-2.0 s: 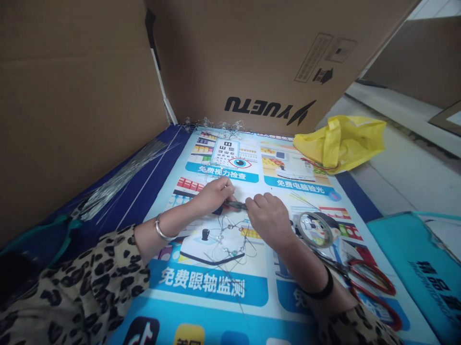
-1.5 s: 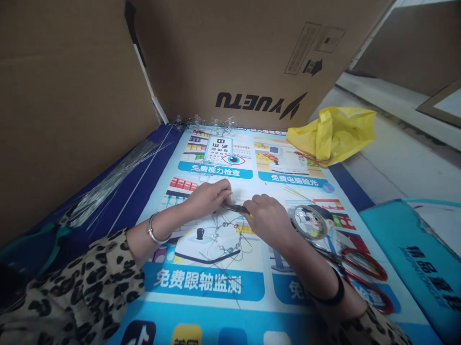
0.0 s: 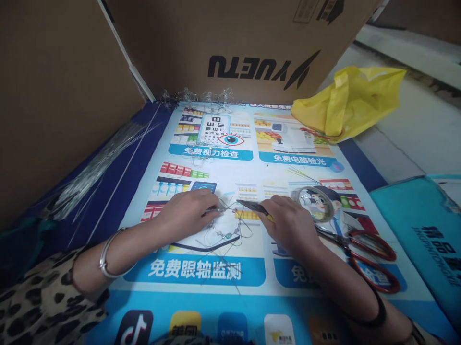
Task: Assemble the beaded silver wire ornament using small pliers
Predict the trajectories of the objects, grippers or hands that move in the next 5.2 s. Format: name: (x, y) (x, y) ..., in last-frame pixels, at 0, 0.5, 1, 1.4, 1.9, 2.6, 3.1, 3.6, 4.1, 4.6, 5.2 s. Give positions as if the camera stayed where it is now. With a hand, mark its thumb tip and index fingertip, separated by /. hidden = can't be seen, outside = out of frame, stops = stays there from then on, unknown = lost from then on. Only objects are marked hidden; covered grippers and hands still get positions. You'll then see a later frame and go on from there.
small yellow-handled pliers: (259, 208) (258, 213) (254, 204) (250, 204) (244, 199) (246, 204) (246, 204) (249, 204) (240, 204) stops
beaded silver wire ornament: (226, 221) (226, 220) (220, 217) (213, 213) (215, 218) (216, 219) stops
left hand: (216, 212)/(215, 209) (218, 211)/(211, 211) (202, 216)/(202, 215) (193, 206)/(197, 196) (196, 196)/(195, 201) (198, 196)/(197, 201) (196, 197)/(196, 201) (195, 199)/(197, 201) stops
right hand: (260, 211)/(265, 212) (265, 216)/(267, 218) (255, 208)/(260, 210) (254, 207)/(256, 208) (253, 202)/(253, 205) (255, 205)/(255, 208) (257, 203)/(257, 208) (259, 205)/(259, 208) (248, 204)/(248, 207) stops

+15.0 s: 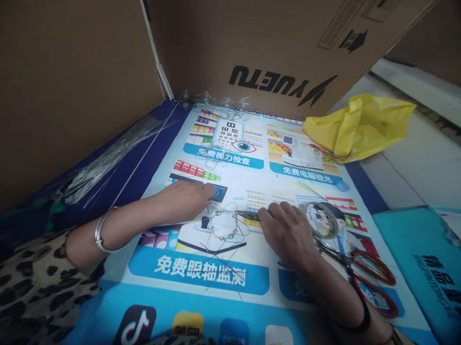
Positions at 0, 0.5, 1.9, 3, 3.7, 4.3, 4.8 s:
small yellow-handled pliers: (255, 217) (254, 216) (253, 216) (244, 214) stops
left hand: (208, 201)/(204, 202) (208, 201)/(202, 203) (229, 203)/(226, 207) (229, 204)/(226, 209) (227, 206)/(228, 214) (227, 208)/(228, 213) (228, 205)/(226, 209)
right hand: (266, 216)/(264, 221) (263, 218)/(264, 223) (262, 218)/(261, 219) (257, 214)/(253, 219) stops

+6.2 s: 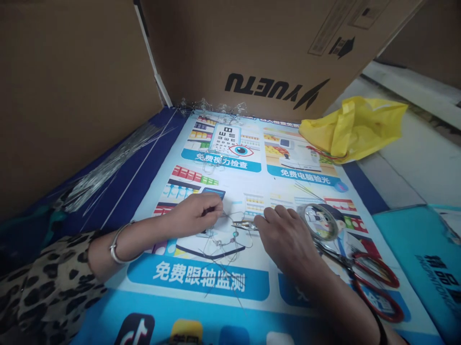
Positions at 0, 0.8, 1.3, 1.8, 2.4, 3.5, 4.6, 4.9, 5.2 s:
small yellow-handled pliers: (249, 225) (249, 222) (252, 221) (251, 222) (246, 218) (258, 226) (253, 225) stops
beaded silver wire ornament: (223, 231) (225, 231) (222, 233) (222, 234) (224, 235) (221, 237) (219, 239) (217, 239) (215, 240)
left hand: (217, 212)/(216, 219) (222, 211)/(221, 218) (223, 208)/(224, 213) (222, 210)/(223, 216) (225, 213)/(224, 219) (222, 211)/(221, 218) (224, 215)/(222, 220) (225, 215)/(225, 220) (226, 216)/(228, 219)
right hand: (265, 224)/(261, 230) (260, 219)/(259, 223) (267, 221)/(263, 226) (265, 220)/(261, 225) (259, 217)/(257, 221) (268, 226)/(267, 228) (265, 225)/(263, 230) stops

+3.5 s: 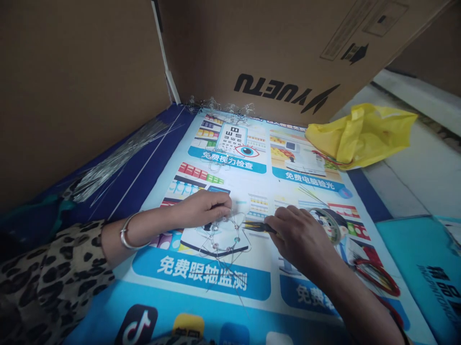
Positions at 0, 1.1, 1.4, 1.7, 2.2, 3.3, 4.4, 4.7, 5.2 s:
small yellow-handled pliers: (262, 227) (257, 226) (256, 226) (256, 226) (256, 226) (249, 225) (253, 224) (255, 222) (259, 221)
beaded silver wire ornament: (225, 235) (224, 237) (221, 237) (219, 238) (219, 237) (218, 237) (224, 232) (228, 228) (230, 216)
left hand: (227, 210)/(226, 216) (229, 213)/(227, 219) (230, 214)/(230, 219) (231, 214)/(232, 218) (229, 213)/(232, 218) (227, 212)/(228, 218) (211, 204)/(210, 210) (210, 226)/(206, 226) (217, 201)/(214, 211)
right hand: (272, 227)/(271, 229) (269, 227)/(267, 231) (267, 226)/(266, 231) (267, 227)/(266, 231) (267, 228)/(266, 231) (256, 227)/(255, 226) (261, 230)/(258, 226) (265, 228)/(262, 225) (269, 229)/(265, 225)

